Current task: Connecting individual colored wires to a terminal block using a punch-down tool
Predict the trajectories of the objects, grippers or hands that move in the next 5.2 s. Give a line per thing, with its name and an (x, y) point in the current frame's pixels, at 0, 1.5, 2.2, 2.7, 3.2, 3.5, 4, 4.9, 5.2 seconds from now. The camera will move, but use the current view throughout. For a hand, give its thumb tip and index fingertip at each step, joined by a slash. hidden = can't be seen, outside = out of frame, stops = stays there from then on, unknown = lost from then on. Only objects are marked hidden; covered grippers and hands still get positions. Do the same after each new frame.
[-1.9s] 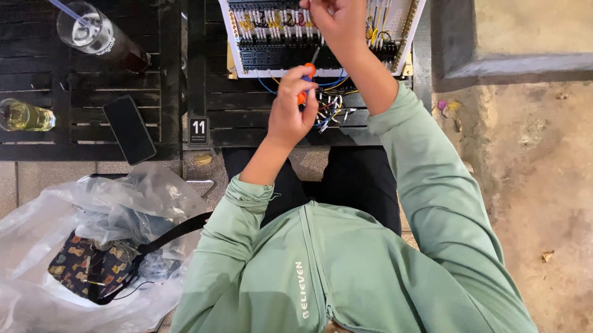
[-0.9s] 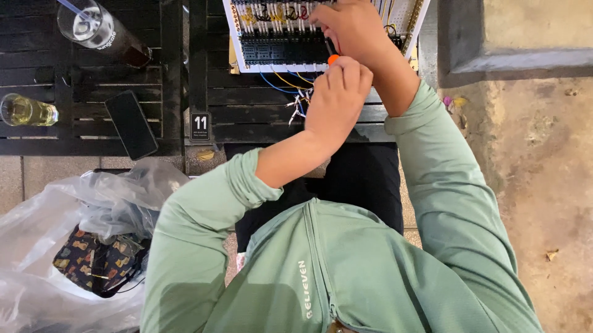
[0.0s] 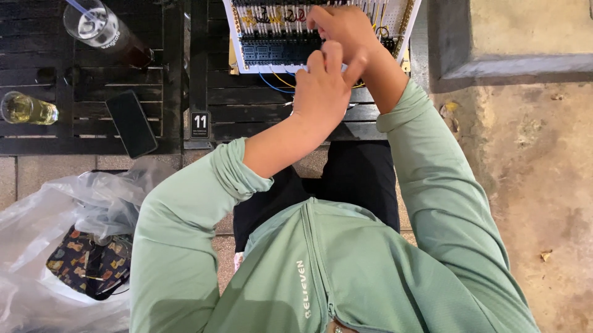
orange and blue screwdriver: hidden (329, 63) (324, 17) (326, 19) hidden hidden hidden (289, 10) (320, 71)
left hand: (338, 75)/(355, 48) (339, 81)/(343, 67) (331, 23)/(326, 8) (334, 21)/(331, 6) (343, 9)/(357, 3) (362, 26)/(370, 1) (351, 21)/(352, 1) (284, 16)/(282, 7) (324, 91)/(325, 84)
right hand: (328, 41)/(314, 25) (361, 103)/(354, 93) (332, 10)/(333, 19) (330, 15)/(337, 31) (333, 17)/outside (336, 18)/outside (336, 18)/outside (341, 35)/(337, 42) (352, 31)/(340, 24)

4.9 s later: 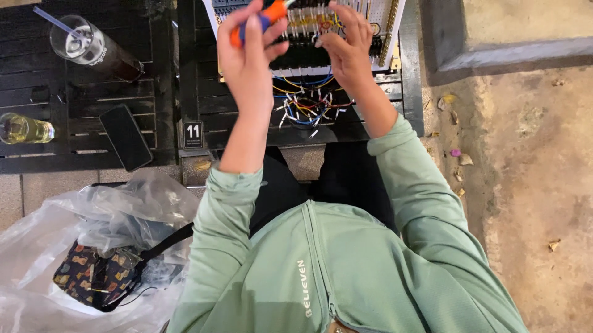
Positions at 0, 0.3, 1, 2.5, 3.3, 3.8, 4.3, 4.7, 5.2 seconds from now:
orange and blue screwdriver: (264, 19) (302, 76) (320, 59) (310, 71) (301, 20) (313, 15) (324, 11) (333, 8) (304, 65)
short dark wire: (320, 39) (323, 33) (318, 32) (347, 27) hidden hidden hidden hidden hidden
left hand: (259, 25)/(257, 15) (308, 96)/(308, 89) (321, 62)/(330, 76) (322, 92)/(322, 77) (310, 19)/(307, 7) (326, 24)/(324, 17) (337, 15)/(338, 12) (337, 14)/(339, 3) (310, 77)/(312, 71)
right hand: (325, 37)/(320, 44) (334, 32)/(321, 26) (325, 26)/(305, 8) (341, 31)/(345, 29) (327, 39)/(333, 38) (332, 14)/(328, 22) (335, 15)/(334, 19) (323, 39)/(326, 25) (338, 21)/(333, 22)

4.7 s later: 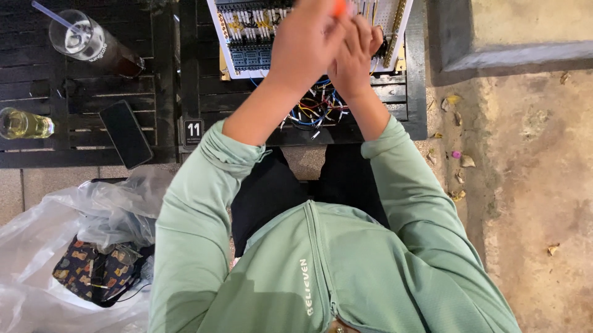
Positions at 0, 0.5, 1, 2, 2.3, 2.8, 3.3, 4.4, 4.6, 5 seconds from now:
orange and blue screwdriver: (339, 9) (308, 68) (322, 78) (329, 69) (331, 67) (311, 62) (313, 21) (343, 11) (348, 9) (295, 29)
short red wire: hidden (339, 25) (332, 35) (336, 39) (337, 34) (368, 40) (331, 96) hidden hidden hidden
left hand: (343, 15)/(346, 5) (314, 80)/(316, 74) (331, 102)/(331, 94) (339, 80)/(341, 65) (337, 80)/(344, 63) (322, 73)/(314, 56) (320, 28)/(317, 13) (371, 13)/outside (346, 17)/outside (300, 34)/(295, 18)
right hand: (327, 39)/(331, 24) (344, 22)/(339, 22) (329, 32)/(317, 18) (332, 23)/(319, 22) (331, 25)/(319, 17) (364, 51)/(361, 50) (332, 99)/(333, 92) (372, 13)/(362, 19) (340, 16)/(340, 23) (363, 29)/(355, 38)

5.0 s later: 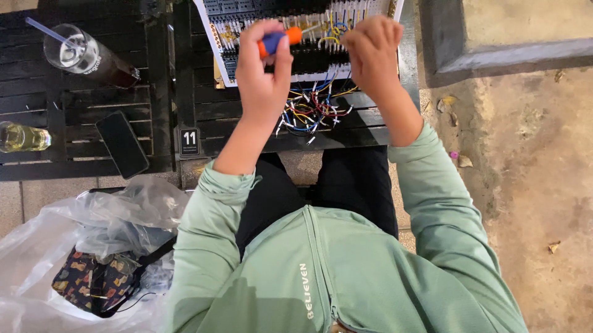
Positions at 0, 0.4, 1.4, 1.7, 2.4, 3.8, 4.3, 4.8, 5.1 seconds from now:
orange and blue screwdriver: (283, 39) (310, 77) (320, 70) (323, 77) (245, 98) hidden (339, 29) (311, 21) (292, 16)
short blue wire: (340, 27) (340, 27) (340, 27) (340, 27) (340, 27) hidden hidden hidden (334, 55)
left hand: (287, 44)/(282, 29) (312, 88)/(310, 78) (329, 73)/(328, 71) (331, 94)/(334, 72) (234, 106)/(229, 96) (331, 36)/(335, 25) (345, 25)/(350, 14) (326, 23)/outside (301, 28)/(292, 8)

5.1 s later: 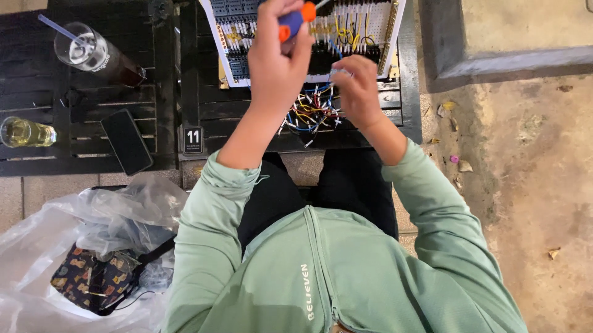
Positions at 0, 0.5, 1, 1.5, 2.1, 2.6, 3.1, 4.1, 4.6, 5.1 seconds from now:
orange and blue screwdriver: (298, 18) (325, 77) (333, 66) (336, 67) (339, 68) (335, 67) (339, 64) (317, 162) (290, 152) (299, 129)
short blue wire: (337, 57) (326, 21) (337, 52) (334, 46) (337, 45) (338, 45) (338, 42) (338, 150) (323, 133) hidden
left hand: (307, 30)/(298, 10) (324, 94)/(327, 85) (340, 76)/(350, 73) (344, 79)/(358, 60) (336, 71)/(344, 79) (343, 68)/(343, 69) (341, 72)/(351, 63) (328, 159)/(329, 149) (299, 144)/(302, 139) (272, 121)/(270, 93)
right hand: (337, 75)/(333, 77) (334, 4)/(322, 11) (337, 49)/(314, 33) (328, 43)/(319, 34) (334, 37)/(324, 37) (338, 36)/(326, 38) (337, 36)/(327, 37) (333, 124)/(330, 119) (349, 118)/(344, 121) (326, 111)/(324, 109)

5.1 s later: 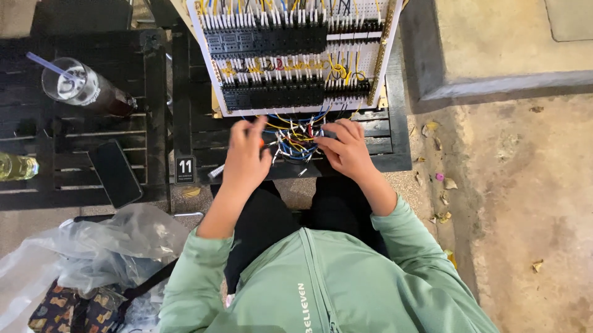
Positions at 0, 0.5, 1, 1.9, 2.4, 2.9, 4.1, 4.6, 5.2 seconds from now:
orange and blue screwdriver: (295, 159) (309, 131) (309, 131) (295, 105) (328, 55) hidden (303, 115) (325, 126) (333, 125)
short yellow wire: (337, 69) (337, 69) (337, 69) hidden hidden hidden (340, 72) (326, 61) (328, 71)
left hand: (267, 150)/(266, 124) (300, 71)/(294, 70) (299, 131)/(295, 124) (296, 110)/(285, 93) (327, 70)/(337, 55) (336, 69)/(355, 63) (303, 130)/(298, 128) (330, 142)/(332, 140) (339, 138)/(346, 133)
right hand: (321, 140)/(319, 138) (319, 64)/(324, 58) (300, 108)/(291, 105) (331, 57)/(329, 56) (328, 58)/(335, 65) (333, 54)/(337, 58) (338, 68)/(341, 73) (331, 64)/(328, 56) (331, 80)/(320, 50)

